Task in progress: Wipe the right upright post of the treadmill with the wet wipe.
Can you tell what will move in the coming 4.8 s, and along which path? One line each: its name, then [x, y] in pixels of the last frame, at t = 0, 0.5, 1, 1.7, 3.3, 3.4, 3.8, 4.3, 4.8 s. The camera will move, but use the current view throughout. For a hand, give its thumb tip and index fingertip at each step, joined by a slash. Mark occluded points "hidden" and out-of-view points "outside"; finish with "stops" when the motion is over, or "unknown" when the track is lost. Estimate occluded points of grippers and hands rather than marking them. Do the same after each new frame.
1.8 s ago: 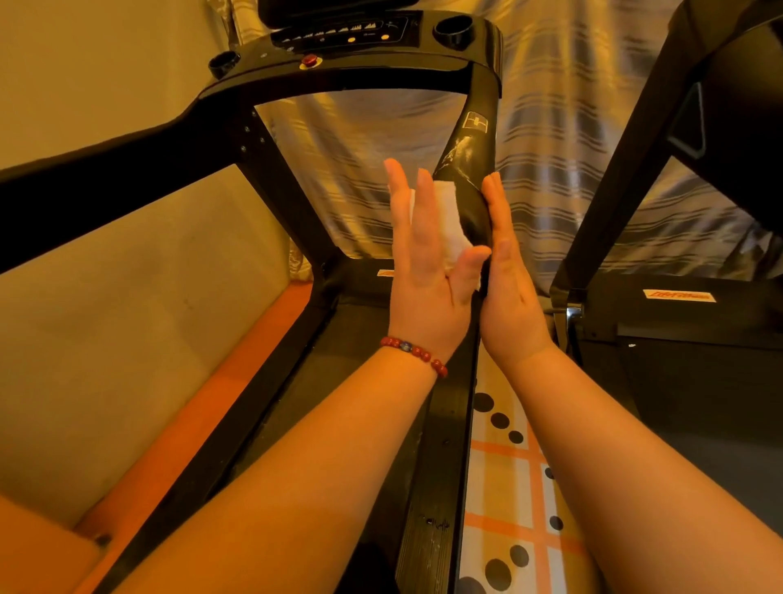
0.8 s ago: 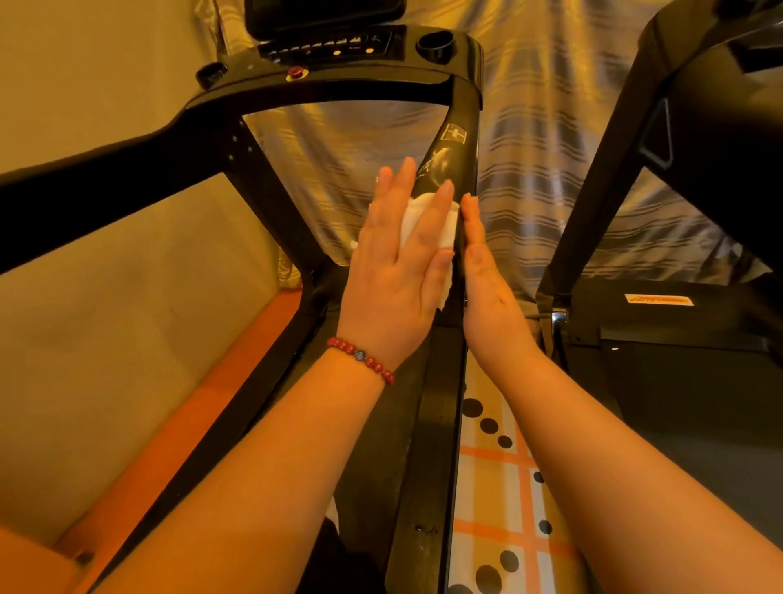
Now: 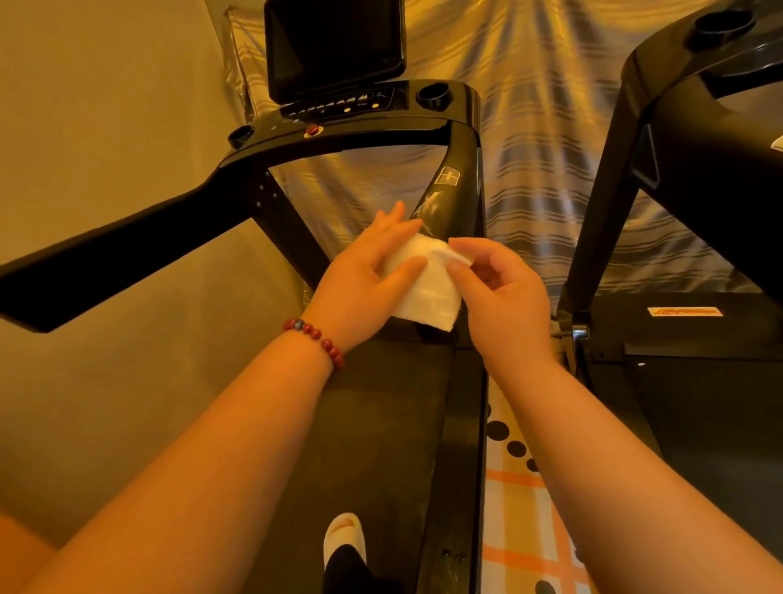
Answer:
white wet wipe: [428, 282] [423, 267] [434, 297] [449, 284] hidden [450, 276] [446, 256] [451, 235] [440, 229]
left hand: [418, 256]/[421, 212] [400, 231]/[408, 199] [404, 249]/[415, 213] [404, 246]/[422, 220] unknown
right hand: [456, 258]/[451, 239] [448, 280]/[449, 245] [445, 281]/[451, 242] [454, 281]/[455, 243] unknown

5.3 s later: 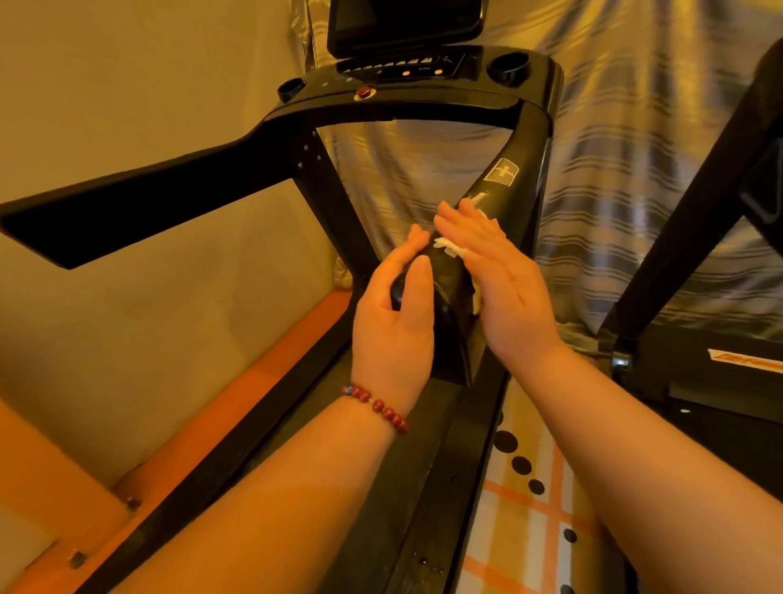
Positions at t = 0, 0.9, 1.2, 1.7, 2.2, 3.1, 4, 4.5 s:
white wet wipe: [467, 257] [449, 243] [451, 237] [449, 252] [460, 257] [466, 238] [469, 225] [486, 209]
left hand: [420, 255]/[427, 226] [429, 263]/[423, 231] [427, 264]/[419, 228] [429, 255]/[420, 227] [438, 244]/[447, 209] [437, 252]/[437, 213] [443, 247]/[443, 210] [475, 253]/[471, 208]
right hand: [473, 243]/[441, 211] [456, 243]/[421, 219] [461, 234]/[428, 210] [453, 247]/[417, 225] [460, 253]/[429, 224] [470, 230]/[439, 203] [475, 220]/[447, 190] [473, 214]/[467, 189]

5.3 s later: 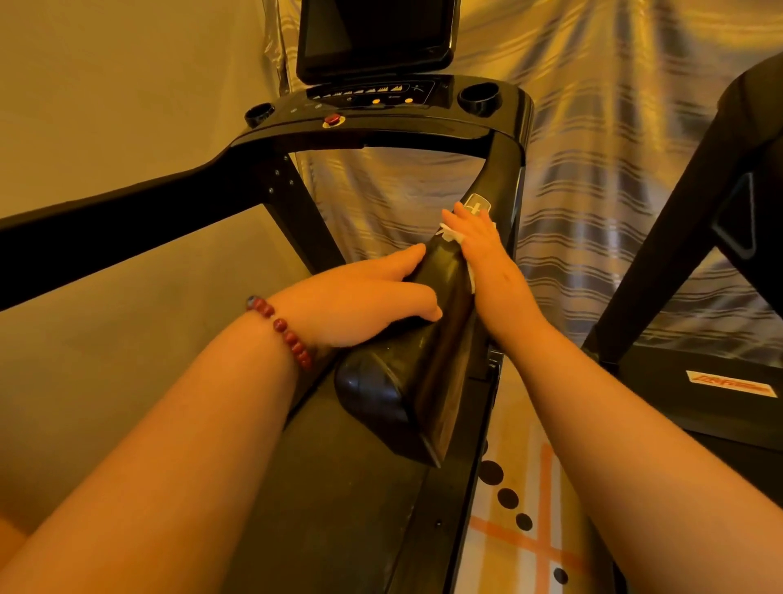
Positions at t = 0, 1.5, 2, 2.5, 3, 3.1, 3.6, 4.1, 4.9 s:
white wet wipe: [464, 242] [460, 254] [463, 241] [446, 244] [450, 261] [451, 243] [454, 246] [459, 250] [471, 238]
left hand: [452, 310]/[449, 242] [458, 286]/[450, 241] [453, 285]/[433, 234] [451, 292]/[444, 241] [459, 293]/[442, 253] [453, 299]/[441, 253] [464, 271]/[461, 241] [465, 270]/[441, 226] [470, 263]/[448, 218]
right hand: [452, 244]/[442, 218] [459, 243]/[439, 214] [466, 236]/[440, 201] [443, 232]/[407, 218] [444, 242]/[412, 220] [448, 226]/[417, 211] [454, 230]/[426, 209] [456, 234]/[431, 208] [467, 231]/[448, 205]

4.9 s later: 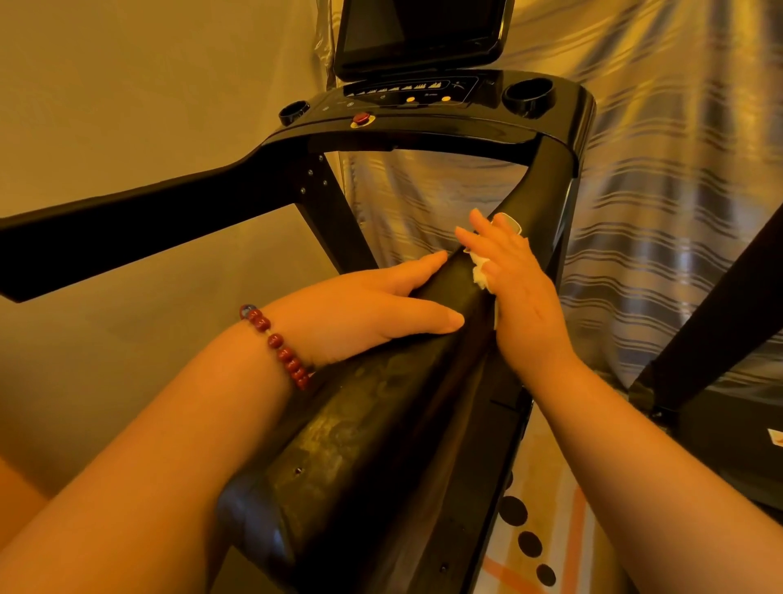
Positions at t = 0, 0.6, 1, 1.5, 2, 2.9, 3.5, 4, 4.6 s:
white wet wipe: [487, 274] [492, 267] [493, 298] [490, 288] [491, 244] [499, 237] [496, 241] [508, 224] [512, 234]
left hand: [469, 322]/[456, 248] [476, 317]/[459, 245] [462, 306]/[460, 247] [465, 297]/[473, 251] [494, 277]/[514, 250] [498, 270]/[506, 234] [504, 272]/[510, 227] [511, 260]/[502, 212] [521, 250]/[508, 222]
right hand: [482, 265]/[461, 230] [487, 261]/[498, 218] [490, 281]/[518, 241] [482, 283]/[501, 243] [495, 262]/[484, 226] [492, 225]/[475, 198] [499, 224]/[477, 196] [510, 209]/[489, 185] [513, 219]/[490, 192]

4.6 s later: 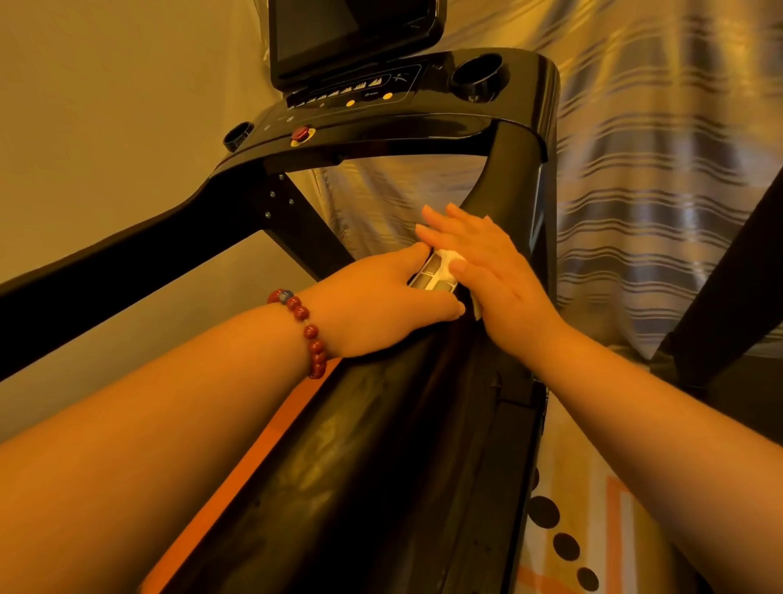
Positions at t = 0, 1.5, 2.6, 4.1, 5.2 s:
white wet wipe: [459, 268] [473, 211] [478, 218] [489, 193] [500, 189]
left hand: [467, 295]/[453, 252] [478, 279]/[459, 227] [499, 256]/[482, 225] [507, 237]/[489, 215] [514, 219]/[507, 183]
right hand: [455, 251]/[424, 219] [473, 200]/[443, 189] [478, 201]/[452, 181] [490, 190]/[467, 162] [493, 197]/[489, 155]

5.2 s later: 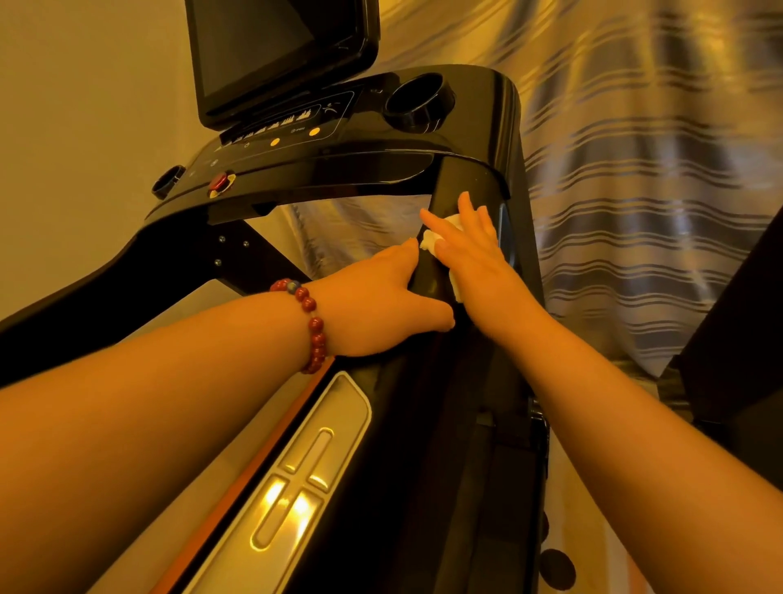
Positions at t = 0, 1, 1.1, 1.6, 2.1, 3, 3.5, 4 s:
white wet wipe: [448, 247] [455, 214] [450, 197] [445, 189] [453, 191] [489, 242] [490, 252] [491, 282]
left hand: [458, 306]/[450, 247] [467, 270]/[449, 224] [469, 270]/[454, 221] [471, 266]/[454, 215] [471, 268]/[447, 210] [473, 268]/[465, 193] [476, 263]/[482, 203] [479, 264]/[483, 203]
right hand: [440, 258]/[429, 205] [439, 240]/[434, 176] [444, 218]/[430, 164] [439, 190]/[422, 156] [450, 205]/[434, 165] [499, 222]/[500, 200] [489, 230]/[508, 207] [484, 255]/[506, 232]

